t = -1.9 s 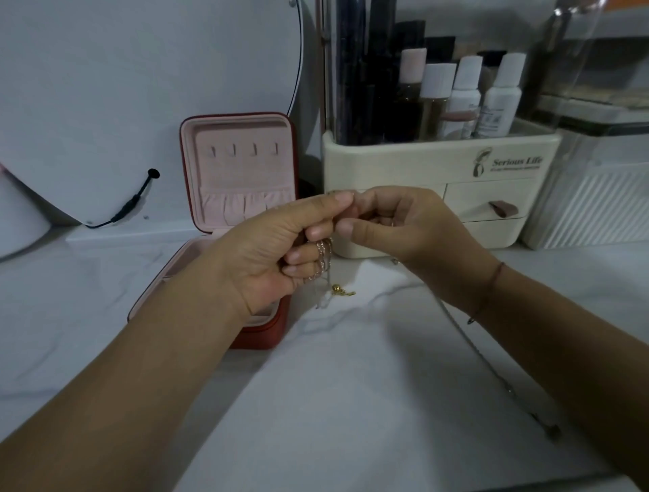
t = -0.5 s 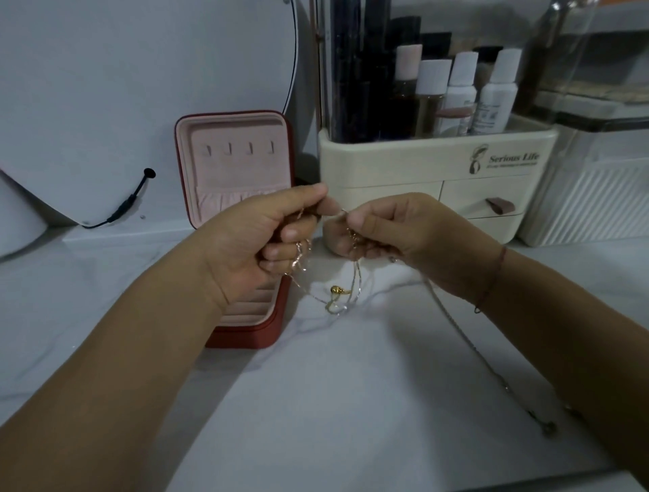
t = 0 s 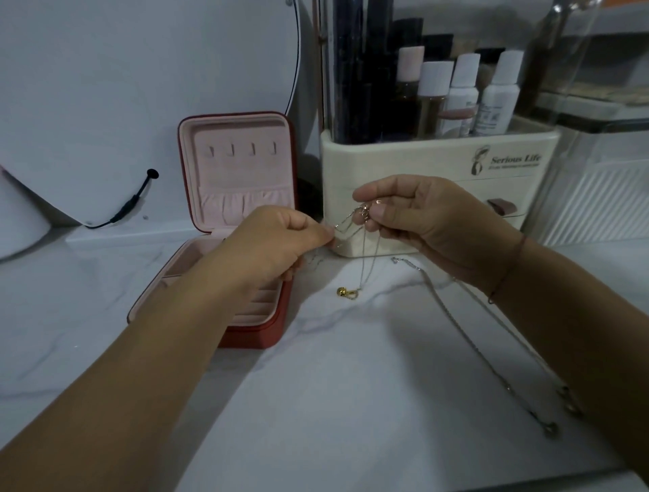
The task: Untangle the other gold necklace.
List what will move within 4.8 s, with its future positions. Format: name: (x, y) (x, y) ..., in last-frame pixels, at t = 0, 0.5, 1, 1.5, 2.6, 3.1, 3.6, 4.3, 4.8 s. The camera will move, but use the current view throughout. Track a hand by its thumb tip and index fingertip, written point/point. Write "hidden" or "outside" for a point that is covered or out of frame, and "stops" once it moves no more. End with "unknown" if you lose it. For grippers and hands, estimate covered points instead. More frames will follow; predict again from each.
tangled gold and silver necklaces: (361, 243) (354, 256) (356, 256) (369, 260) (361, 263) (362, 262) (360, 265) (360, 266) (370, 267)
left hand: (336, 229)/(335, 243) (347, 238)/(353, 242) (336, 200)/(347, 217) (334, 193)/(338, 223) (350, 215)/(354, 212) (345, 210)/(348, 211) (348, 216)/(348, 220) (335, 224)/(346, 232) (327, 250)/(342, 246)
right hand: (372, 212)/(356, 198) (362, 206)/(348, 182) (366, 205)/(358, 183) (390, 193)/(367, 190) (363, 197)/(359, 204) (366, 206)/(364, 216) (357, 216)/(355, 219) (368, 188)/(391, 218) (363, 207)/(361, 218)

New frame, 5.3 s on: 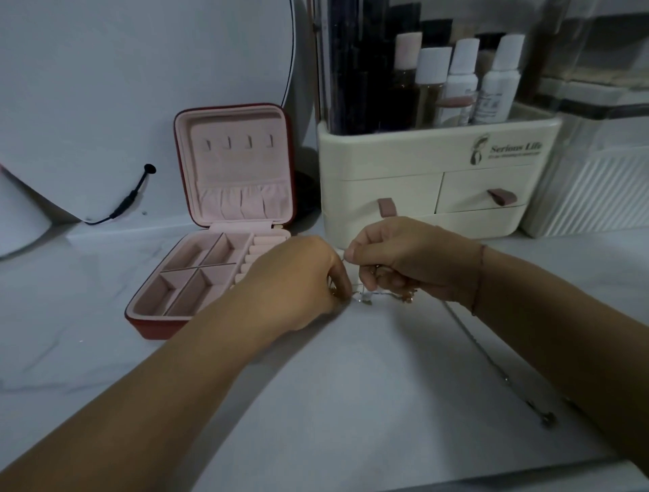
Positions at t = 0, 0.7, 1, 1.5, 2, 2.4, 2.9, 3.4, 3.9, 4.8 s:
tangled gold and silver necklaces: (370, 289) (351, 259) (372, 256) (369, 289) (378, 295) (355, 244) (339, 241) (325, 225) (337, 213) (327, 229)
left hand: (351, 296)/(360, 292) (328, 199)/(336, 202) (330, 169)/(335, 178) (354, 284)/(317, 290) (371, 292)/(363, 280) (327, 184)/(333, 193) (277, 148)/(288, 174) (226, 140)/(223, 172) (209, 118)/(213, 144) (158, 77)/(213, 75)
right hand: (344, 253)/(351, 269) (366, 184)/(349, 195) (379, 166)/(359, 175) (356, 248)/(393, 261) (354, 259)/(365, 270) (361, 232)/(364, 246) (356, 234)/(347, 265) (368, 225)/(362, 253) (363, 229)/(348, 239) (344, 225)/(337, 241)

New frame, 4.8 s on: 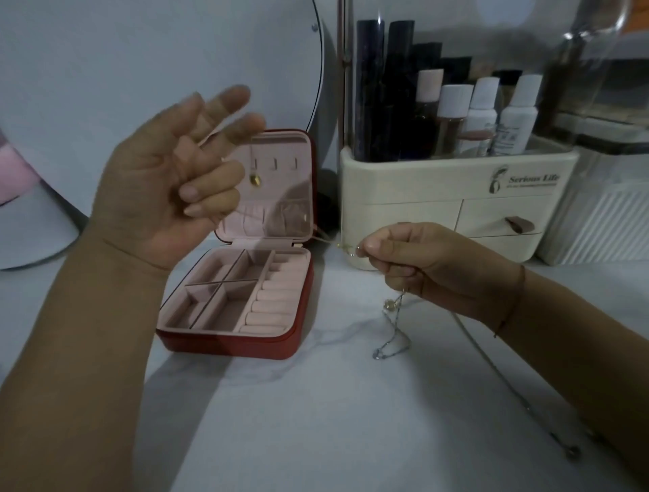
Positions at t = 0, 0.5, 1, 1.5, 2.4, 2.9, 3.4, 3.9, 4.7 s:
tangled gold and silver necklaces: (353, 252) (384, 294) (399, 307) (399, 306) (393, 308) (393, 307) (394, 310) (391, 290) (390, 277)
left hand: (210, 111)/(256, 108) (369, 266)/(382, 263) (398, 248)/(399, 246) (393, 242)/(397, 243) (379, 241)/(383, 242) (380, 247)/(392, 251) (373, 234)/(379, 250) (347, 211)/(360, 215) (378, 216)/(387, 230)
right hand: (368, 249)/(360, 263) (374, 210)/(388, 241) (381, 211)/(387, 237) (382, 208)/(386, 228) (383, 235)/(379, 244) (379, 230)/(388, 246) (377, 248)/(370, 256) (382, 226)/(383, 234) (401, 192)/(394, 210)

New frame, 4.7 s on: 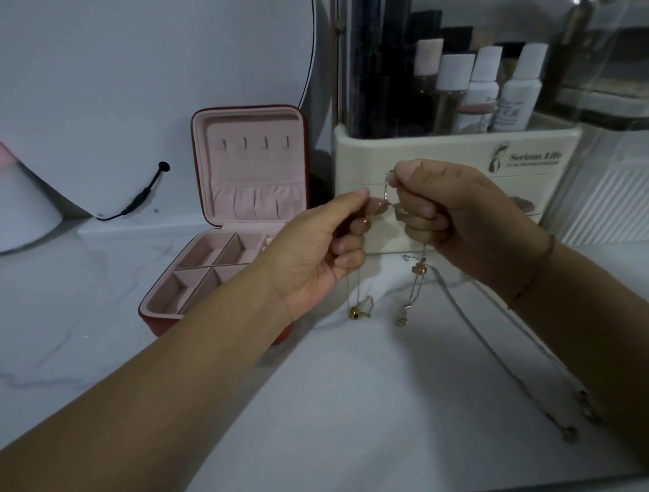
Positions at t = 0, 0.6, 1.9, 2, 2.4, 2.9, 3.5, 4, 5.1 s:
left hand: (373, 195)/(383, 209) (388, 224)/(388, 225) (358, 213)/(373, 224) (358, 213)/(368, 220) (364, 216)/(358, 232) (346, 174)/(358, 193) (367, 203)/(363, 208) (383, 228)/(386, 226) (367, 213)/(371, 212)
right hand: (397, 169)/(390, 188) (392, 181)/(377, 200) (381, 224)/(368, 231) (381, 228)/(368, 234) (384, 213)/(377, 219) (375, 203)/(380, 213) (395, 173)/(397, 183) (382, 184)/(384, 197) (391, 174)/(396, 188)

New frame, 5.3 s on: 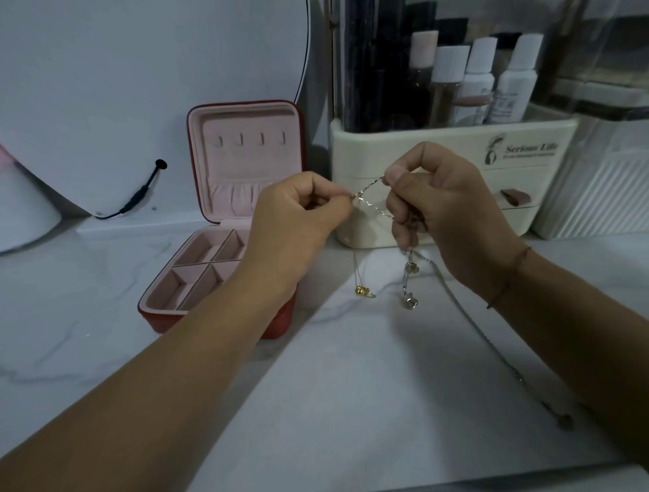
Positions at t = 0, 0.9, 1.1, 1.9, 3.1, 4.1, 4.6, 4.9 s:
tangled gold and silver necklaces: (383, 243) (377, 258) (377, 257) (380, 260) (369, 276) (362, 272) (362, 262) (366, 265)
left hand: (345, 203)/(350, 199) (360, 201)/(370, 215) (363, 197)/(364, 206) (379, 215)/(380, 211) (360, 213)/(359, 214) (364, 206)/(362, 220) (366, 196)/(350, 221) (366, 193)/(358, 215)
right hand: (389, 167)/(394, 180) (368, 207)/(363, 210) (369, 207)/(368, 209) (375, 202)/(374, 205) (375, 191)/(375, 198) (353, 227)/(352, 235) (363, 204)/(354, 204) (367, 206)/(365, 214)

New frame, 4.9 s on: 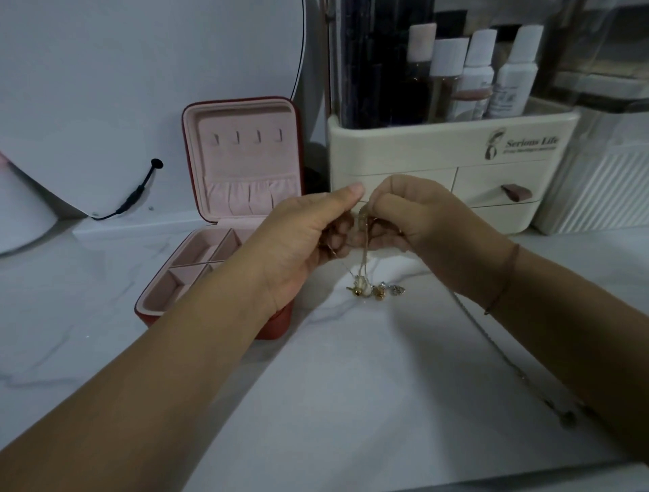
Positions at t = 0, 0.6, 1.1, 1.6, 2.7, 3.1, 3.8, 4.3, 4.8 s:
tangled gold and silver necklaces: (365, 264) (363, 274) (350, 260) (342, 249) (351, 256) (350, 256) (346, 265) (358, 265) (357, 259)
left hand: (364, 190)/(357, 213) (337, 188)/(326, 202) (335, 166)/(345, 180) (334, 167)/(341, 181) (361, 207)/(364, 207) (353, 210)/(361, 215) (347, 211)/(352, 212) (349, 210)/(360, 221) (362, 200)/(366, 199)
right hand: (366, 203)/(364, 211) (361, 219)/(355, 225) (355, 225)/(342, 230) (374, 190)/(372, 195) (363, 197)/(359, 209) (366, 180)/(375, 217) (352, 218)/(349, 216) (357, 216)/(354, 213) (363, 207)/(357, 209)

